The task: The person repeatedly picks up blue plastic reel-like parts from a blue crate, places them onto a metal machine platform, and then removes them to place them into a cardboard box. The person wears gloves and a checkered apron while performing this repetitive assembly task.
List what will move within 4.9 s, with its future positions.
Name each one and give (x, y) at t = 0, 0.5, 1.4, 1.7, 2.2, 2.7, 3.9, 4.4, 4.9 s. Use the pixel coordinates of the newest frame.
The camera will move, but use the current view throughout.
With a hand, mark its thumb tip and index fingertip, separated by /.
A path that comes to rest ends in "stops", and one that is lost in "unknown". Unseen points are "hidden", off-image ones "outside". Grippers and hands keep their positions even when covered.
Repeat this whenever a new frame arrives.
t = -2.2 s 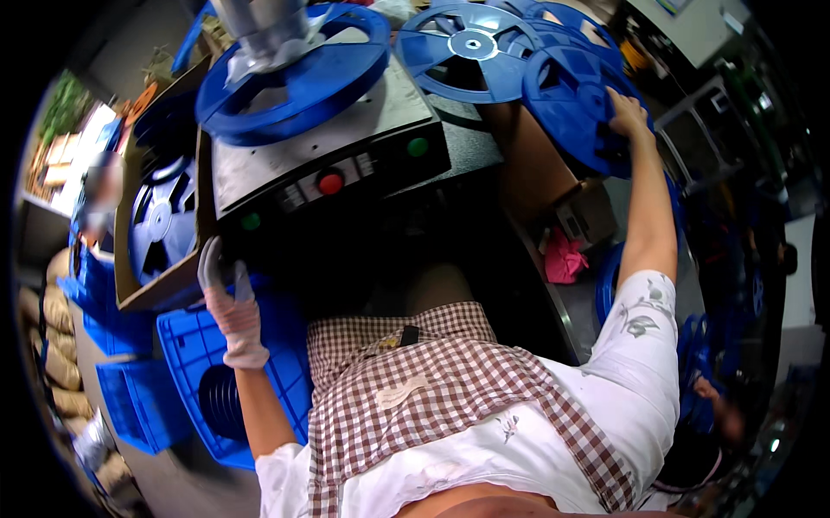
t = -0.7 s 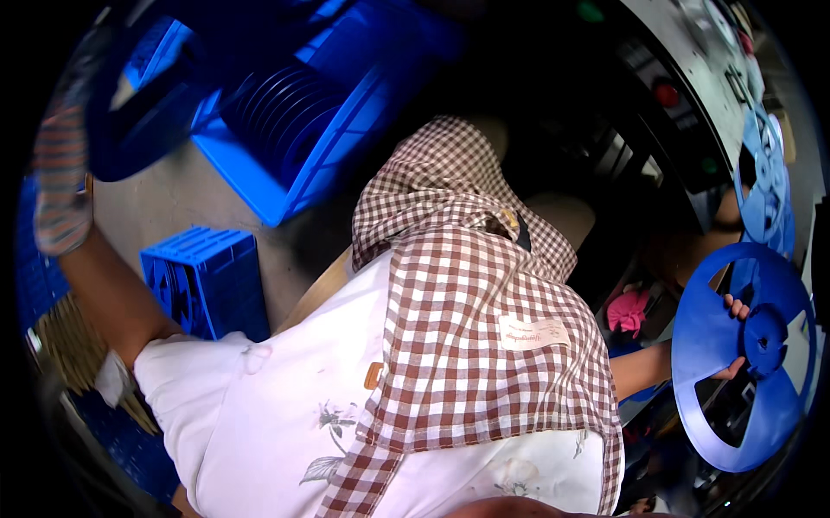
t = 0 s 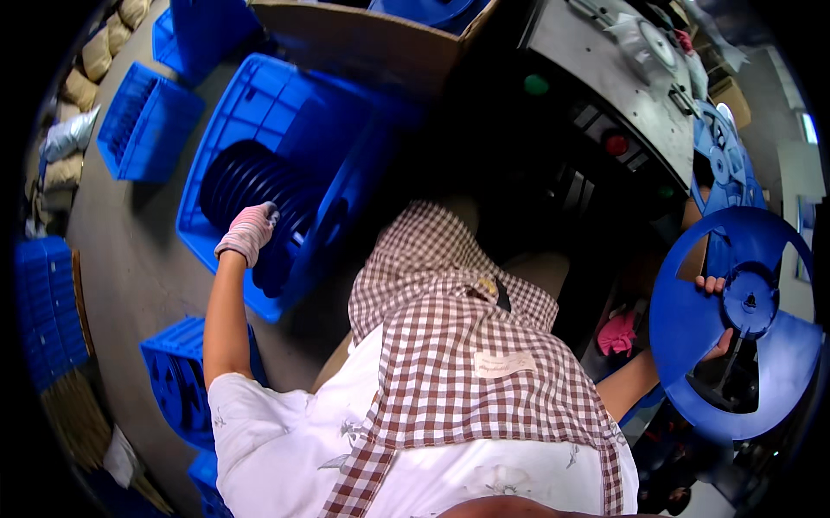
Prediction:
blue plastic reel half: (739, 315) (734, 344) (701, 216) (611, 157) (614, 161) (636, 168) (611, 36) (618, 38) (618, 38)
blue plastic reel half: (428, 10) outside outside (504, 88) (518, 102) (548, 112) (597, 51) (612, 50) (612, 50)
left hand: (275, 211)/(278, 205) outside (454, 19)/outside (590, 145)/(593, 105) (600, 162)/(596, 113) (609, 161)/(601, 109) outside (497, 58)/(483, 19) (475, 81)/(469, 42)
right hand: (736, 337)/(726, 287) (724, 360)/(720, 319) (678, 222)/(665, 179) (638, 185)/(649, 135) (640, 185)/(650, 136) (634, 170)/(643, 127) (622, 34)/(632, 23) (664, 163)/(685, 154) (663, 163)/(672, 160)

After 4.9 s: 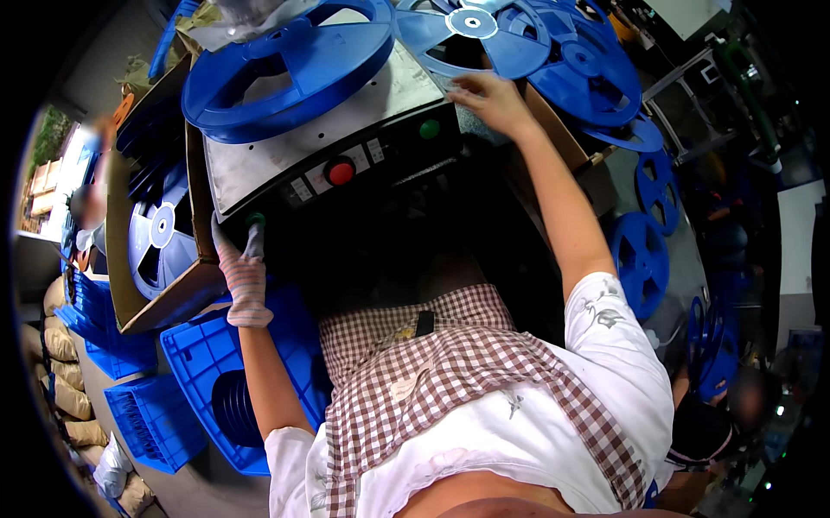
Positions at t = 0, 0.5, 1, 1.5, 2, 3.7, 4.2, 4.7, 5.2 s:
blue plastic reel half: (288, 62) (288, 62) (288, 62) (296, 52) (204, 481) (303, 379) hidden hidden hidden
blue plastic reel half: (292, 82) (292, 82) (292, 82) (305, 71) (209, 490) (313, 378) hidden hidden hidden
blue plastic reel half: (472, 28) (476, 29) (592, 27) (647, 181) (629, 164) (467, 145) (472, 148) (570, 153) (690, 245)
blue plastic reel half: (163, 229) (163, 229) (163, 229) (163, 229) (163, 229) (163, 229) (163, 229) (163, 229) (163, 186)
left hand: (254, 227)/(220, 209) (239, 315)/(224, 300) (261, 165)/(253, 124) (212, 108)/(220, 86) (177, 502)/(151, 488) (309, 388)/(292, 383) (325, 388)/(315, 387) (246, 365)/(230, 361) (123, 222)/(126, 168)
right hand: (450, 89)/(459, 72) (484, 46)/(495, 20) (596, 45)/(609, 31) (645, 212)/(606, 182) (668, 197)/(605, 140) (576, 167)/(490, 116) (585, 161)/(492, 111) (652, 221)/(537, 144) (692, 318)/(636, 220)

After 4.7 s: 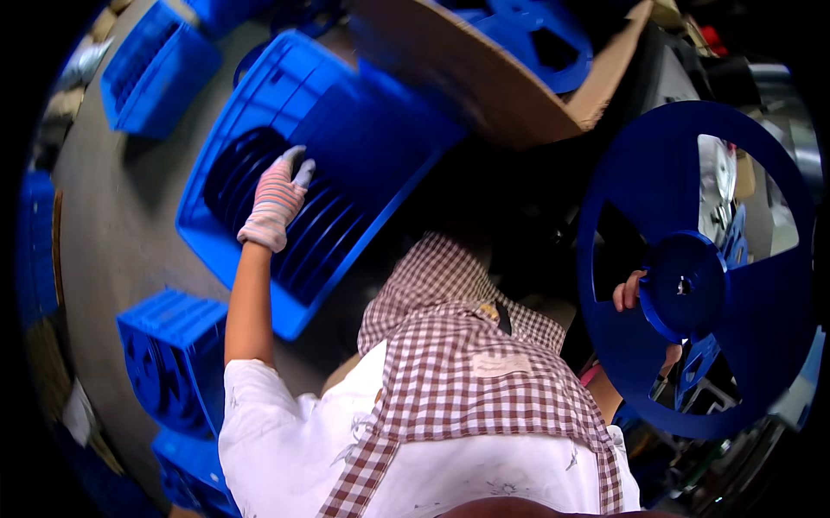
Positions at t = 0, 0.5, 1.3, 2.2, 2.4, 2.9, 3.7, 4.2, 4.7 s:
blue plastic reel half: (694, 275) (698, 361) (694, 291) (664, 272) (673, 283) (674, 273) (675, 281) (610, 204) (643, 73)
blue plastic reel half: (525, 32) (447, 6) (607, 198) (643, 236) (630, 234) (632, 218) (610, 205) (585, 208) (631, 88)
left hand: (312, 167)/(301, 150) outside (562, 202)/(568, 122) (657, 280)/(655, 200) (648, 273)/(650, 223) (650, 269)/(655, 240) (636, 259)/(638, 235) (590, 222)/(590, 190) (568, 30)/(574, 26)
right hand: (695, 340)/(676, 260) (669, 419)/(683, 338) (673, 292)/(686, 234) (661, 282)/(682, 231) (658, 278)/(683, 229) (657, 265)/(681, 212) (657, 271)/(680, 219) (650, 291)/(686, 224) (678, 89)/(682, 70)

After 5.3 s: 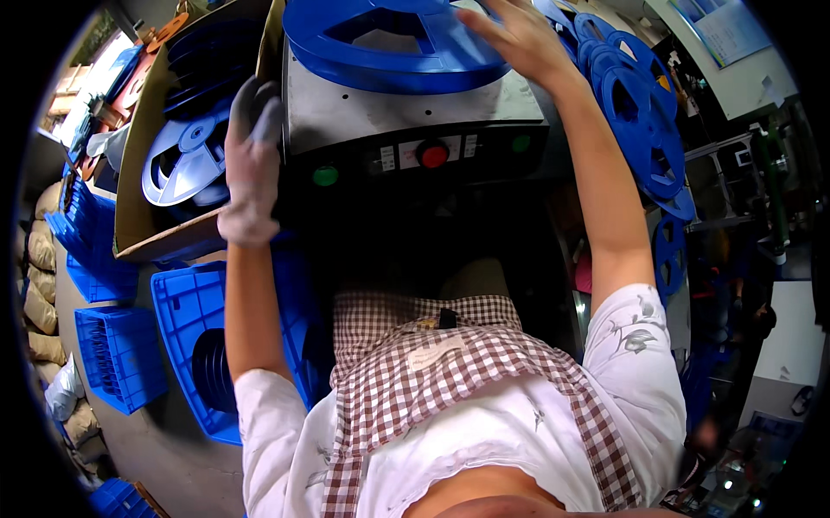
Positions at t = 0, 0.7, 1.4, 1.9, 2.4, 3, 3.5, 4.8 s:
blue plastic reel half: (399, 23) (399, 23) (396, 36) outside outside (225, 129) (222, 242) (219, 341)
blue plastic reel half: (399, 45) (399, 45) (389, 55) (433, 12) outside (291, 195) (255, 275) (239, 357)
large blue plastic crate: (233, 347) (233, 347) (251, 351) (260, 346) (278, 366) (258, 376) stops
left hand: (284, 103)/(269, 80) (293, 253)/(278, 231) (310, 389)/(313, 385) (312, 381)/(310, 372) (326, 393)/(324, 389) (301, 397)/(289, 397) (289, 390)/(277, 391) (218, 386)/(203, 391)
right hand: (488, 34)/(499, 3) (545, 120)/(558, 96) (415, 67)/(400, 36) (466, 35)/(454, 17) outside (252, 207)/(246, 189) (219, 266)/(217, 259) (218, 350)/(208, 350)

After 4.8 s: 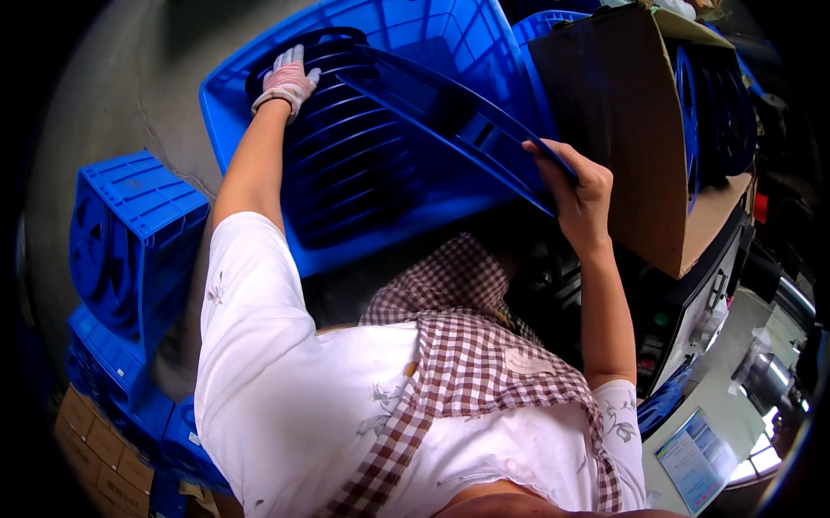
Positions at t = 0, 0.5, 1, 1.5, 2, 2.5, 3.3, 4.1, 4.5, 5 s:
blue plastic reel half: (467, 110) (424, 122) (347, 21) (362, 33) (394, 87) (381, 98) (346, 114) (365, 116) (384, 108) (285, 84)
blue plastic reel half: (451, 140) (422, 150) (352, 32) (365, 46) (397, 99) (384, 108) (349, 123) (366, 125) (388, 117) (289, 92)
large blue plastic crate: (376, 129) (376, 129) (376, 129) (376, 129) (391, 167) (370, 178) (350, 187) (368, 189) (400, 175) (550, 220)
left hand: (317, 70)/(303, 48) (367, 90)/(358, 45) (307, 19)/(338, 4) (314, 35)/(326, 21) (361, 259)/(357, 231) (301, 292)/(315, 270) (275, 294)/(286, 278) (303, 282)/(316, 267) (340, 272)/(344, 263) (588, 80)/(598, 71)
right hand: (530, 153)/(528, 137) (495, 143)/(494, 131) (606, 150)/(622, 118) (571, 243)/(583, 221) (526, 215)/(532, 210) (473, 207)/(490, 190) (431, 238)/(454, 216) (457, 202)/(470, 185) (480, 225)/(499, 207) (504, 305)/(514, 291)

